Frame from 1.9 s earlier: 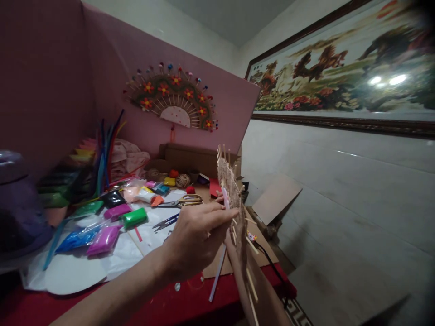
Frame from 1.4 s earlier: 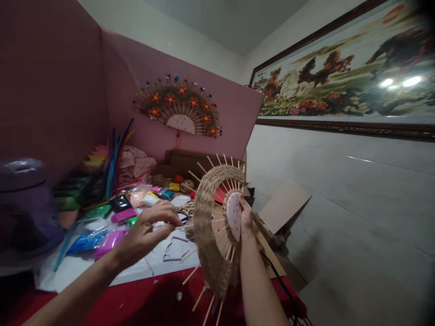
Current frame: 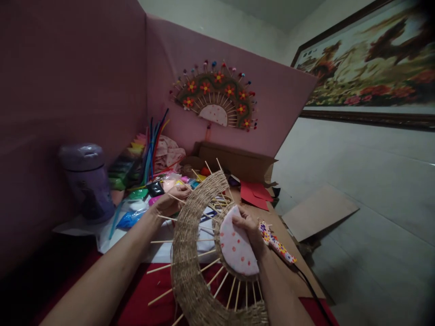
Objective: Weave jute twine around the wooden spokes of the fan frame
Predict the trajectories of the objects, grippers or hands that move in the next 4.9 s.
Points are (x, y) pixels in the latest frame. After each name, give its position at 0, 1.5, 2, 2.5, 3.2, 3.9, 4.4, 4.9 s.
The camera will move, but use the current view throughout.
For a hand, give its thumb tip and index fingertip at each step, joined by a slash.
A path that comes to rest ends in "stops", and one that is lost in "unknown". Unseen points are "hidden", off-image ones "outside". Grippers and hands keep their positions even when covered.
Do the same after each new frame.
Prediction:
woven jute fan frame with wooden spokes: (213, 249) (213, 250) (212, 252) (212, 251) (214, 251) (224, 242) (233, 228) (233, 226)
strand of jute twine: hidden hidden hidden (176, 307) outside (184, 287) (194, 243) (198, 229)
right hand: (233, 217)/(234, 216) (233, 216)/(233, 214) (231, 217)/(232, 215) (231, 218)/(232, 217) (233, 217)/(234, 215) (245, 208)/(245, 206) (256, 202)/(254, 201) (258, 203)/(254, 201)

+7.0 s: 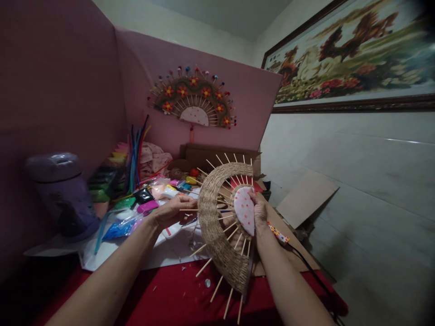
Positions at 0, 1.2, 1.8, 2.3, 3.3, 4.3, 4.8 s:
woven jute fan frame with wooden spokes: (228, 217) (233, 209) (231, 210) (231, 210) (231, 210) (228, 214) (227, 216)
strand of jute twine: (194, 228) (197, 225) (199, 225) (198, 225) (193, 222) (189, 218) (187, 215)
left hand: (197, 205)/(190, 210) (200, 212)/(198, 213) (201, 209)/(199, 211) (202, 208)/(201, 209) (198, 211)/(195, 213) (197, 199)/(195, 199) (195, 197)/(193, 197)

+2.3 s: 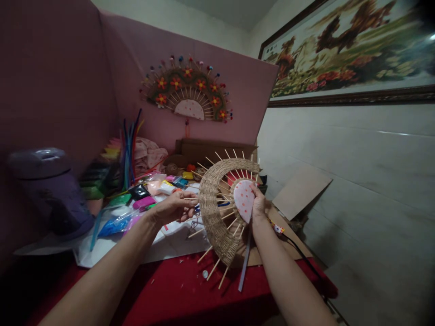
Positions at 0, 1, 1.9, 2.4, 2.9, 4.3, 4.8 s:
strand of jute twine: (194, 219) (190, 217) (185, 213) (183, 210) (176, 208) (170, 213) (191, 196)
left hand: (198, 203)/(197, 203) (194, 205)/(191, 208) (193, 194)/(191, 194) (191, 192)/(189, 192) (186, 187)/(177, 193) (190, 194)/(195, 193) (195, 197)/(197, 194)

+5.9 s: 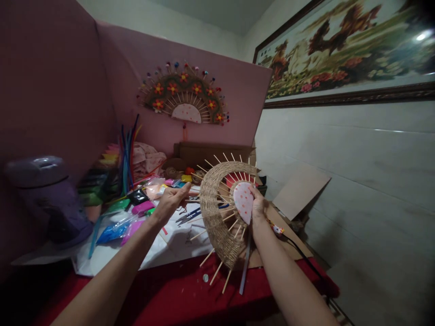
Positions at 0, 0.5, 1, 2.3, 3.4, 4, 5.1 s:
woven jute fan frame with wooden spokes: (228, 205) (229, 202) hidden (235, 191) (234, 192) (236, 191) (241, 187)
strand of jute twine: (192, 195) (194, 198) (195, 204) (197, 206) (193, 226) (193, 222) (206, 213)
left hand: (190, 186)/(197, 197) (196, 193)/(196, 200) (198, 200)/(198, 203) (200, 201)/(199, 204) (203, 206)/(199, 212) (206, 205)/(201, 212) (205, 211)/(205, 212)

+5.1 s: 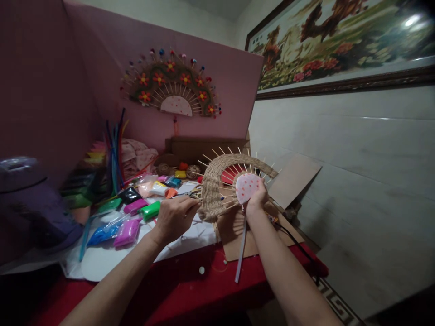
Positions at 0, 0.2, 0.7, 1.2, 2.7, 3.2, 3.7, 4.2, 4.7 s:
woven jute fan frame with wooden spokes: (235, 180) (236, 180) (237, 176) (237, 174) (238, 169) (239, 169) (238, 168) (235, 167) (235, 170)
strand of jute twine: (200, 208) (200, 208) (200, 208) (205, 207) (189, 197) (191, 196) (187, 194) (190, 195) (183, 194)
left hand: (199, 206)/(199, 207) (199, 205)/(200, 213) (199, 205)/(206, 206) (207, 210)/(208, 204) (189, 196)/(184, 201) (191, 198)/(192, 197) (189, 194)/(190, 200) (194, 195)/(194, 196) (181, 191)/(179, 194)
right hand: (262, 179)/(256, 180) (263, 179)/(257, 180) (265, 179)/(257, 179) (265, 179)/(255, 177) (249, 173)/(248, 173) (252, 173)/(249, 173) (251, 173)/(248, 173) (250, 173)/(247, 173) (247, 174)/(246, 173)

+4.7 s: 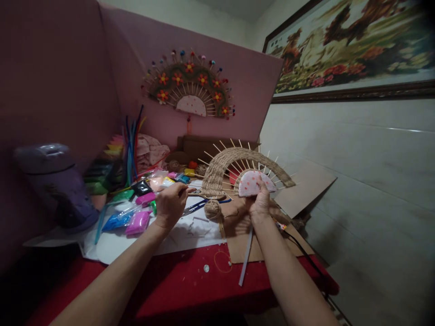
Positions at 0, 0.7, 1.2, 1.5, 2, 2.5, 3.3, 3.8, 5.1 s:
woven jute fan frame with wooden spokes: (245, 172) (239, 175) (239, 174) (239, 174) (240, 174) (241, 173) (237, 175) (230, 181) (228, 188)
left hand: (191, 188)/(189, 190) (194, 190)/(194, 193) (201, 191)/(198, 196) (199, 194)/(198, 192) (205, 195)/(203, 196) (203, 193)/(207, 197) (200, 190)/(200, 193) (193, 187)/(192, 188) (190, 188)/(191, 190)
right hand: (258, 177)/(257, 176) (254, 178)/(254, 177) (252, 177)/(251, 177) (253, 177)/(251, 177) (255, 177)/(252, 177) (256, 178)/(254, 178) (251, 178)/(251, 177) (246, 178)/(245, 178) (241, 182)/(241, 180)

